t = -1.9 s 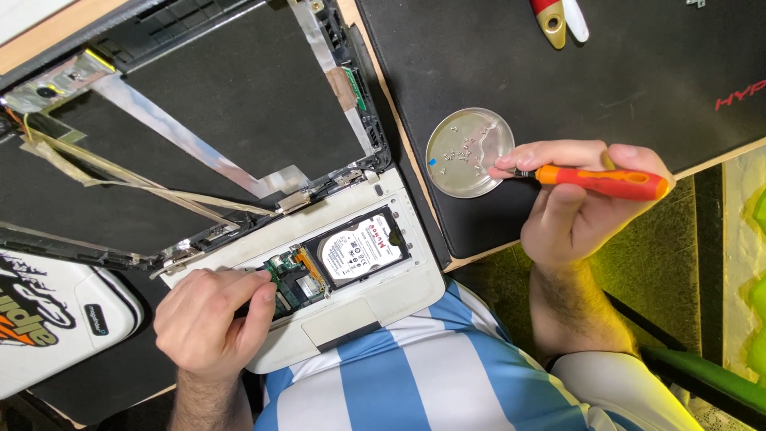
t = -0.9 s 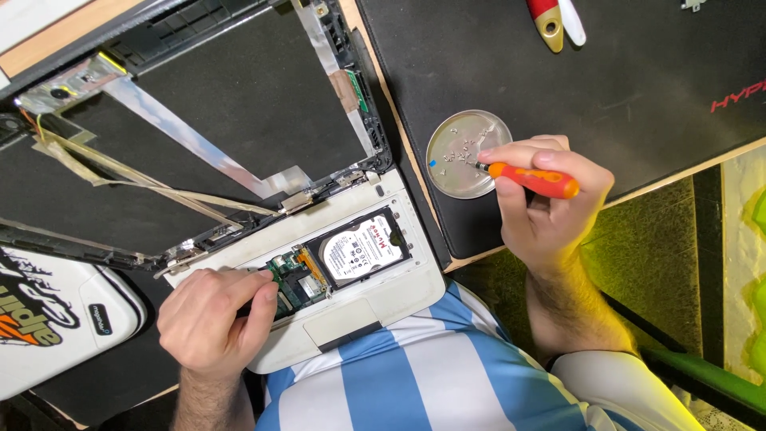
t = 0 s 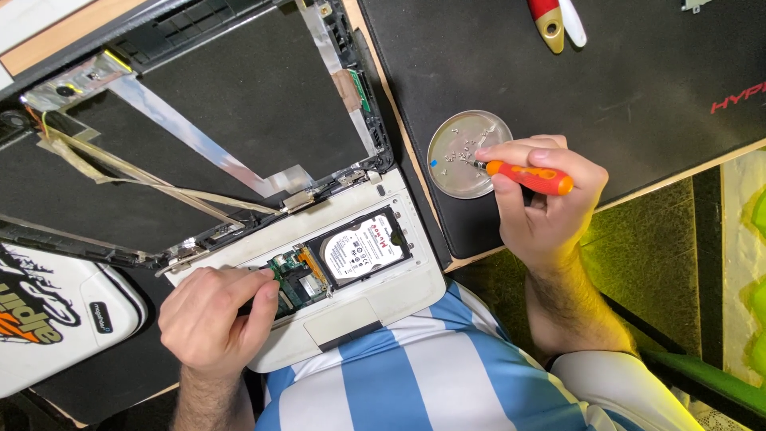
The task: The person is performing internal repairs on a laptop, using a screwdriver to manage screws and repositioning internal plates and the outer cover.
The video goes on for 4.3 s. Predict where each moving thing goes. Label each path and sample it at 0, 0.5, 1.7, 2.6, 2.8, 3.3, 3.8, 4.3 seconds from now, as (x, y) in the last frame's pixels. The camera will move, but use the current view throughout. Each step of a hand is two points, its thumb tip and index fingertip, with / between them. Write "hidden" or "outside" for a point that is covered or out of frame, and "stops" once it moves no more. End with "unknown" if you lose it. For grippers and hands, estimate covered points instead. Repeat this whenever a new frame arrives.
red and orange screwdriver: (524, 176) (573, 154) (566, 171) (359, 280) (368, 300) (430, 374) (476, 296) (485, 254)
left hand: (271, 277)/(268, 279) (271, 276)/(268, 278) (262, 287)/(266, 288) (296, 322)/(290, 325) (305, 330)/(301, 333) (369, 351)/(368, 344) (372, 328)/(355, 318) (231, 323)/(228, 346)
right hand: (502, 165)/(537, 165) (550, 149)/(587, 142) (534, 189)/(599, 125) (349, 292)/(378, 240) (356, 306)/(390, 268) (397, 361)/(395, 348) (458, 295)/(530, 306) (475, 255)/(536, 249)

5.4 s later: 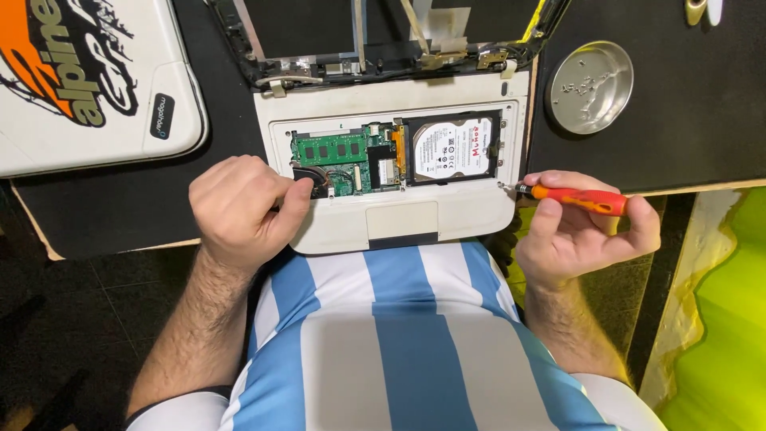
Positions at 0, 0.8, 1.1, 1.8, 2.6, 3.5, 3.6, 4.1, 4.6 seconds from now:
red and orange screwdriver: (571, 198) (561, 202) (560, 205) (555, 207) (558, 204) (542, 201) (541, 201) (544, 192) (548, 184)
right hand: (557, 196)/(625, 203) (543, 203)/(604, 213) (542, 203)/(600, 219) (534, 208)/(602, 221) (535, 206)/(609, 216) (518, 199)/(583, 213) (512, 196)/(576, 209) (521, 186)/(576, 193) (527, 185)/(578, 174)

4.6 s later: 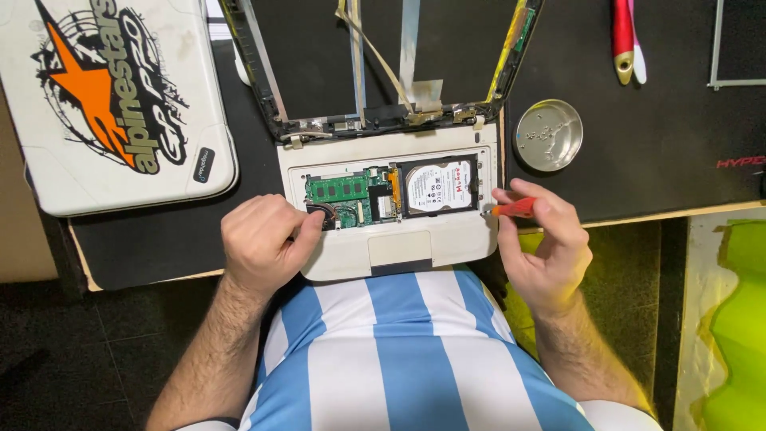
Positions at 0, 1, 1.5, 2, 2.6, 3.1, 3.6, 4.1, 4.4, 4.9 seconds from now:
red and orange screwdriver: (515, 208) (508, 217) (512, 216) (510, 213) (517, 216) (515, 215) (515, 216) (511, 219) (497, 224) (487, 223)
left hand: (324, 209)/(305, 234) (323, 208)/(304, 234) (320, 207)/(304, 232) (322, 208)/(306, 233) (322, 208)/(305, 234) (322, 209)/(305, 235) (324, 207)/(307, 233) (324, 207)/(306, 234) (321, 210)/(305, 232) (290, 206)/(299, 217)
right hand: (500, 211)/(534, 198) (494, 220)/(519, 212) (498, 217)/(536, 211) (489, 220)/(525, 212) (494, 218)/(532, 213) (494, 222)/(525, 216) (497, 219)/(529, 212) (497, 214)/(530, 215) (496, 212)/(537, 217) (504, 211)/(545, 221)

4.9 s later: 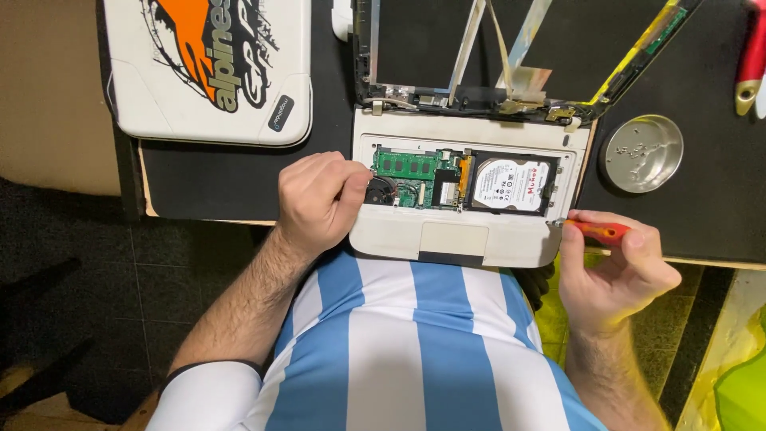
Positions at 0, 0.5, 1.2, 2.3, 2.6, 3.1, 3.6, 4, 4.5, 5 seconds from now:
red and orange screwdriver: (597, 231) (722, 185) (713, 139) stops
silver metal plate with black border: hidden hidden outside outside outside outside outside (425, 275) (413, 237) (423, 223)
left hand: (360, 171)/(362, 184) (385, 171)/(368, 190) (372, 67)/outside (426, 32)/outside (419, 47)/outside (421, 53)/outside outside (292, 113)/(322, 64) (345, 35)/(358, 75) (333, 50)/(313, 46)
right hand: (573, 222)/(630, 243) (685, 187)/outside (750, 111)/outside outside (544, 11)/outside outside outside (482, 298)/(491, 226) (465, 261)/(464, 213) (470, 259)/(485, 202)

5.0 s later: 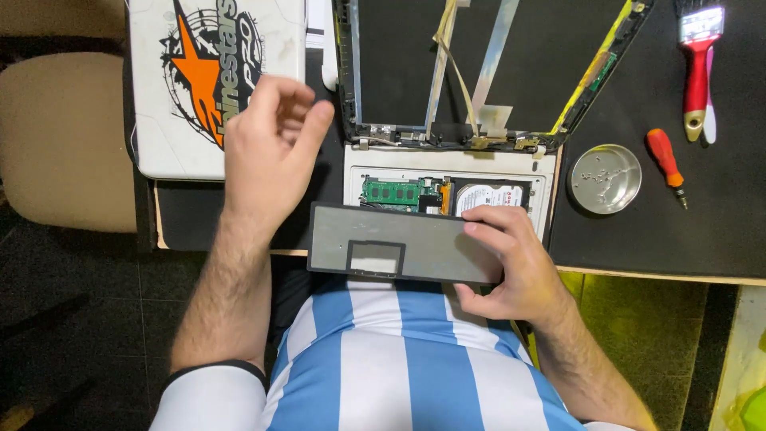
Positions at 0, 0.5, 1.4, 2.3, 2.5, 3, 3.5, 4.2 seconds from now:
silver metal plate with black border: (407, 244) (418, 250) (442, 261) (440, 280) (444, 286) (453, 285) (451, 281) (447, 262)
left hand: (323, 102)/(306, 99) (337, 259)/(345, 266) (341, 242)/(343, 243) (345, 253)/(345, 270) (341, 261)/(349, 277) (348, 264)/(357, 277) (347, 254)/(349, 270) (350, 262)/(339, 263)
right hand: (457, 278)/(463, 223) (503, 267)/(538, 209) (532, 263)/(543, 268) (531, 281)/(528, 292) (525, 294)/(529, 296) (524, 293)/(533, 292) (527, 293)/(543, 304) (548, 271)/(570, 274)

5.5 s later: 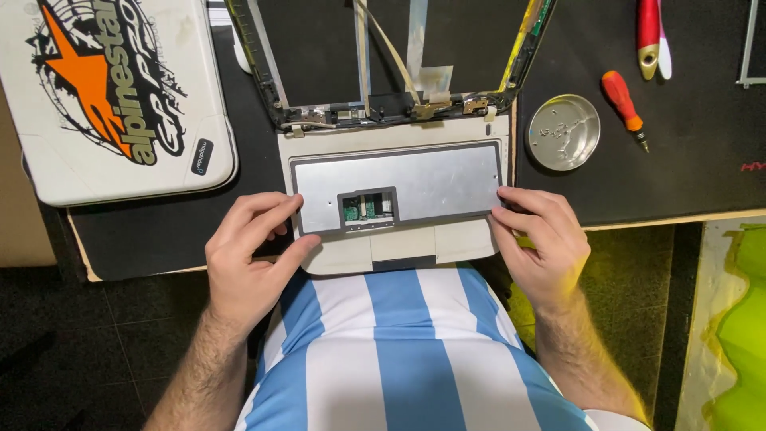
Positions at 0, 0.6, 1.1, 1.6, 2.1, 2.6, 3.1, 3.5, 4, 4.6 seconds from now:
red and orange screwdriver: (624, 105) (624, 105) (624, 105) (624, 105) (624, 105) (624, 105) (624, 105) (624, 105) (624, 105) (710, 107)
silver metal plate with black border: (399, 188) (384, 194) (381, 217) (395, 188) (394, 187) (398, 182) (399, 183) (396, 184) (383, 182) (386, 175)
left hand: (313, 229)/(298, 195) (299, 233)/(279, 200) (281, 251)/(270, 240) (300, 218)/(294, 202) (301, 216)/(295, 197) (316, 208)/(307, 180) (460, 254)/(458, 201) (466, 252)/(462, 199) (449, 222)/(462, 182) (440, 184)/(459, 184)
right hand: (493, 206)/(491, 211) (485, 216)/(480, 220) (484, 223)/(482, 231) (493, 204)/(491, 207) (489, 207)/(485, 199) (472, 222)/(483, 201) (471, 233)/(482, 203) (462, 232)/(477, 203) (613, 137)/(614, 129) (680, 112)/(697, 103)

